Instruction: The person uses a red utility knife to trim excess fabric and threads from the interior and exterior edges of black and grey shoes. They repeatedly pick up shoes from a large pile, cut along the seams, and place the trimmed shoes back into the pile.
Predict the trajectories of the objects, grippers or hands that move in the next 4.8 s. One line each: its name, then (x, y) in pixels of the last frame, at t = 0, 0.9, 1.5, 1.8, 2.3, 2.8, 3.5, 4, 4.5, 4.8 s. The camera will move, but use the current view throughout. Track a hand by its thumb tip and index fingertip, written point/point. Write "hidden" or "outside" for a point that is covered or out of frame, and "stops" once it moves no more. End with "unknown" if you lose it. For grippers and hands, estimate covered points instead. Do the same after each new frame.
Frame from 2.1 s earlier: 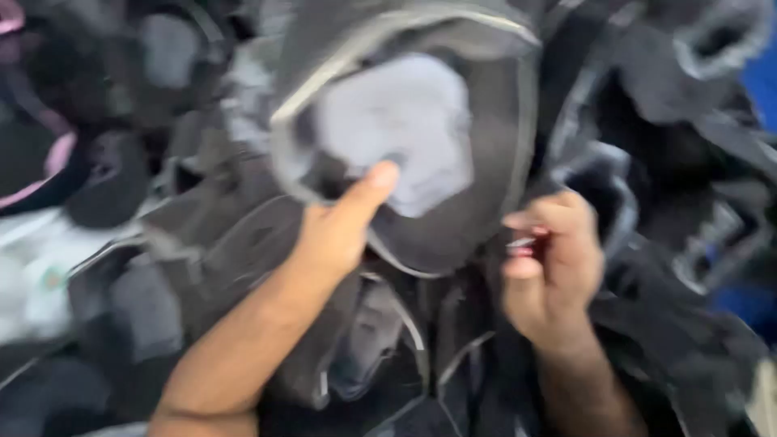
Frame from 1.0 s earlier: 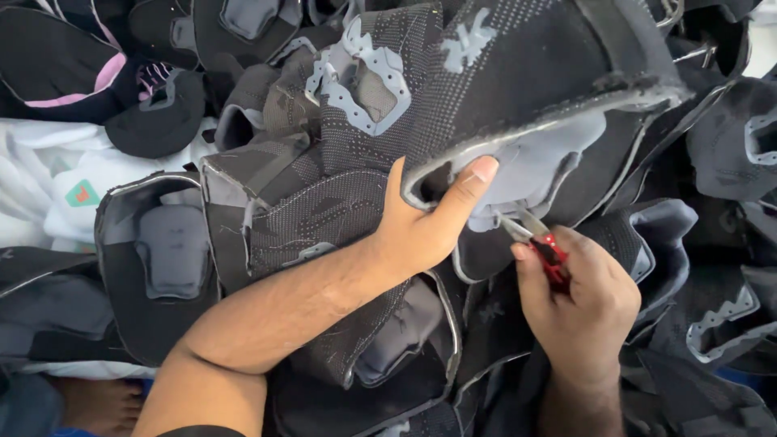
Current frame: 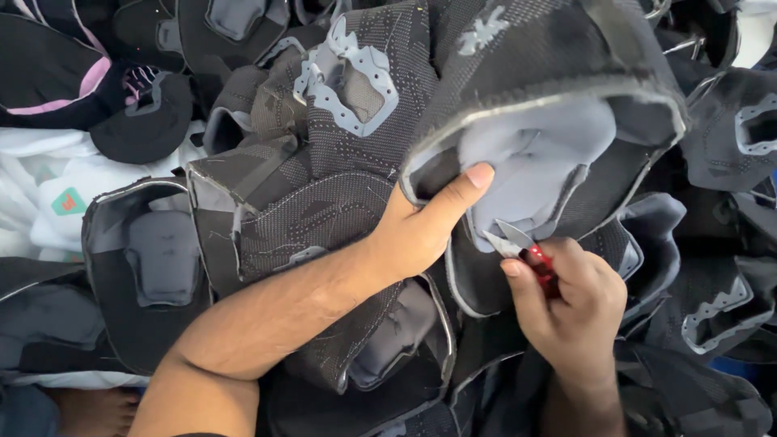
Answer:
red thread snips: (532, 256) (625, 275) (628, 304) (653, 300) (541, 311) (554, 276) (542, 271) (533, 271) (560, 270) (553, 274)
black and grey shoe upper: (540, 146) (539, 159) (569, 208) (556, 254) (493, 277) (487, 272) (485, 269) (482, 274) (488, 267) (487, 270)
left hand: (483, 171)/(505, 144) (477, 176)/(499, 146) (442, 182)/(534, 212) (496, 256)/(514, 258) (439, 174)/(460, 164) (491, 220)/(507, 221) (487, 198)/(503, 210) (494, 213)/(502, 228) (491, 215)/(499, 223) (491, 215)/(500, 230)
right hand: (507, 261)/(535, 260) (640, 294)/(615, 263) (586, 271)/(656, 268) (624, 317)/(642, 239) (512, 285)/(519, 272) (539, 276)/(559, 271) (512, 269)/(549, 271) (501, 274)/(543, 273) (525, 260)/(563, 266) (521, 267)/(559, 272)

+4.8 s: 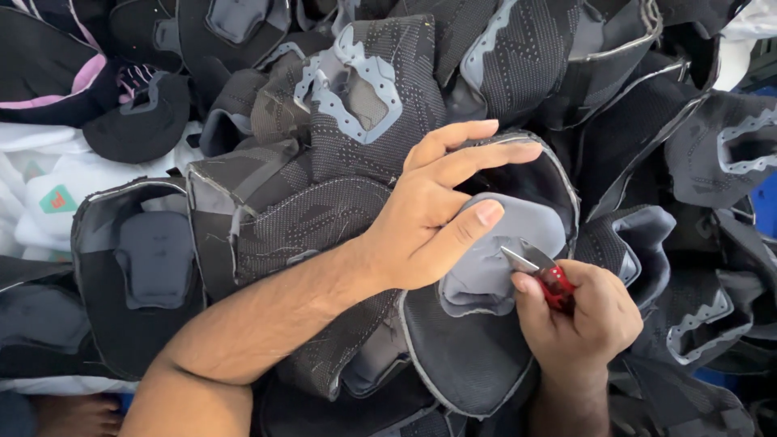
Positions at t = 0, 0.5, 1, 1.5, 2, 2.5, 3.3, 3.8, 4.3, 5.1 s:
red thread snips: (546, 277) (542, 275) (531, 276) (544, 273) hidden hidden (678, 271) (676, 272) (675, 273) (682, 272)
black and grey shoe upper: (488, 269) (487, 272) (488, 269) (486, 267) (492, 270) (517, 268) (596, 210) (619, 258) (567, 99) hidden
left hand: (494, 216)/(500, 232) (500, 238)/(521, 239) (484, 188)/(490, 220) (475, 187)/(500, 215) (487, 204)/(497, 225) (398, 231)/(433, 204) (518, 351)/(551, 275) (517, 227)/(542, 166) (406, 126)/(413, 48) (587, 132)/(578, 45)
right hand: (515, 270)/(552, 274) (523, 271)/(552, 284) (505, 275)/(538, 280) (520, 270)/(548, 275) (613, 298)/(587, 292) (585, 278)/(598, 246) (639, 266)/(601, 221) (692, 345)/(688, 251) (728, 306)/(688, 265) (696, 264)/(634, 268)

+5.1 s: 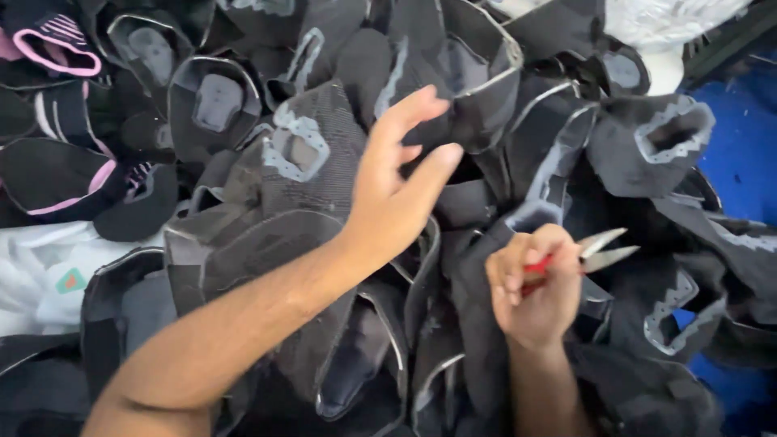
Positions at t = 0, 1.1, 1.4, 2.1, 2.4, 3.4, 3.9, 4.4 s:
red thread snips: (573, 259) (583, 250) (579, 249) (596, 239) (571, 210) (500, 256) (607, 248) (595, 248)
black and grey shoe upper: hidden (460, 100) (470, 115) (486, 203) (487, 219) (451, 164) (560, 175) (482, 159)
black and grey shoe upper: (413, 73) (413, 73) (401, 111) (386, 127) (385, 171) (407, 106) (508, 96) (446, 45)
black and grey shoe upper: (476, 70) (476, 70) (576, 46) (507, 40) (518, 77) (502, 36) stops
left hand: (450, 157)/(428, 97) (492, 151)/(449, 156) (508, 179)/(486, 158) (520, 329)/(508, 305) (525, 432)/(537, 405) (434, 174)/(419, 139) (430, 159)/(421, 125) (443, 223)/(422, 217)
right hand: (582, 249)/(535, 262) (583, 234)/(550, 248) (574, 233)/(544, 248) (586, 232)/(556, 228) (591, 210)/(540, 180) (469, 239)/(486, 193) (623, 245)/(581, 233) (619, 262)/(582, 239)

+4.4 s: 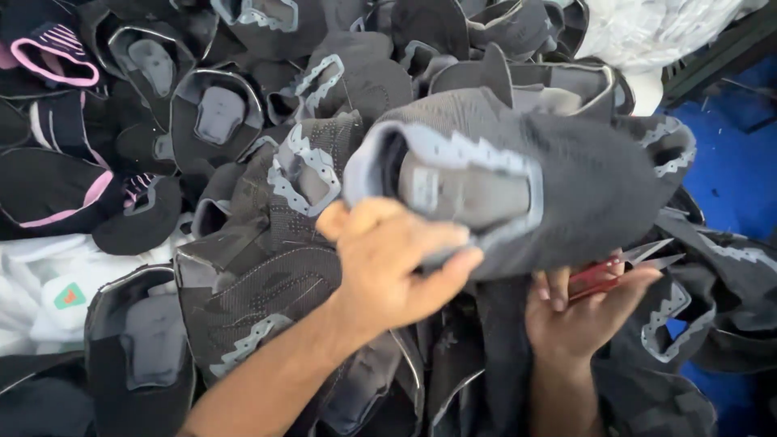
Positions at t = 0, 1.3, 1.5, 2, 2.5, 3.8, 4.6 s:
red thread snips: (611, 272) (559, 280) (689, 413) (589, 358) (515, 317) (687, 431) (502, 336)
black and grey shoe upper: (504, 188) (481, 268) (494, 280) (465, 348) (426, 346) (436, 345) (436, 349)
black and grey shoe upper: (474, 83) (440, 146) (459, 152) (464, 198) (443, 188) (445, 197) (445, 197)
left hand: (473, 260)/(455, 257) (448, 218)/(461, 176) (464, 237)/(475, 207) (446, 302)/(488, 267) (451, 258)/(446, 247) (468, 285)/(475, 257) (465, 291)/(473, 260)
right hand: (635, 286)/(599, 263) (534, 269)/(556, 229) (617, 312)/(715, 310) (568, 335)/(594, 271) (479, 310)/(478, 284) (634, 388)/(633, 406) (497, 355)/(516, 347)

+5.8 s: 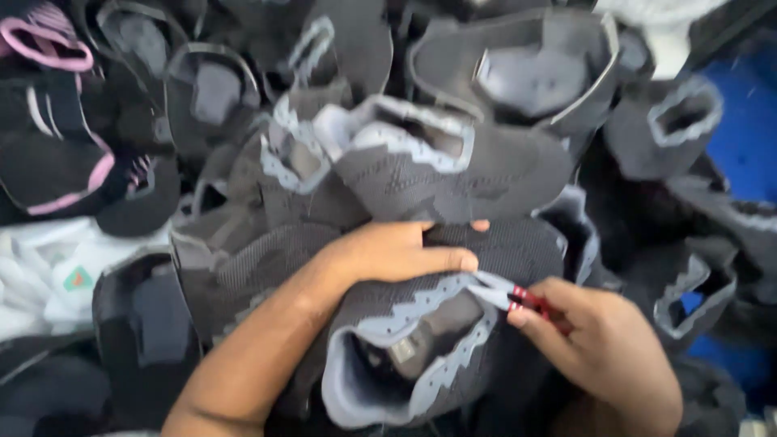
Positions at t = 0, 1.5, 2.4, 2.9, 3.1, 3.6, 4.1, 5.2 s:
red thread snips: (522, 300) (508, 303) (580, 270) (566, 279) (553, 268) (542, 264) (544, 265) (517, 295)
black and grey shoe upper: (437, 325) (429, 329) (446, 294) (443, 298) (440, 299) (443, 304) (442, 309) (434, 310)
black and grey shoe upper: (443, 164) (443, 164) (441, 134) (438, 149) (436, 159) stops
left hand: (474, 263)/(484, 226) (462, 274)/(473, 229) (454, 218)/(446, 193) (458, 271)/(449, 198) (459, 283)/(449, 203) (460, 289)/(447, 208) (461, 295)/(466, 209) (454, 249)/(465, 253)
right hand: (510, 314)/(527, 303) (495, 317)/(518, 310) (527, 264)/(557, 270) (520, 261)/(560, 285) (516, 259)/(553, 282) (511, 258)/(541, 279) (513, 257)/(543, 279) (501, 301)/(530, 299)

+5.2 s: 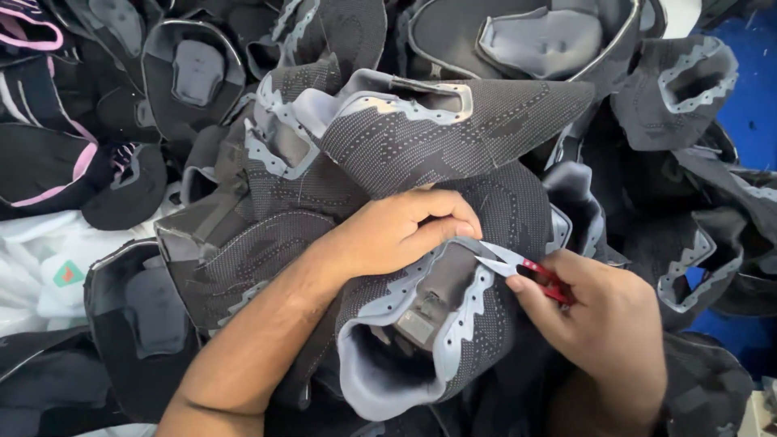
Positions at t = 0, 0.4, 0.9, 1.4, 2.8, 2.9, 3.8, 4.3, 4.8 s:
red thread snips: (529, 273) (555, 265) (639, 250) (612, 231) hidden hidden (557, 264) (569, 252) (564, 238)
black and grey shoe upper: (443, 291) (436, 290) (453, 243) (428, 105) outside outside outside outside hidden
black and grey shoe upper: (437, 131) (431, 120) (421, 69) outside (409, 89) (409, 89) (409, 89) (347, 90) (390, 98)
black and grey shoe upper: (524, 39) (524, 39) (524, 39) hidden (527, 201) (525, 209) (520, 209) (497, 203) (500, 200)
left hand: (464, 227)/(475, 230) (445, 196)/(451, 187) (419, 145)/(441, 118) (399, 133)/(348, 50) (493, 249)/(525, 187) (492, 247)/(513, 190) (486, 238)/(475, 217) (498, 229)/(504, 185) (497, 229)/(514, 209)
right hand: (512, 279)/(544, 277) (527, 276)/(557, 278) (603, 222)/(577, 227) (586, 217)/(556, 214) outside/(724, 368) unknown

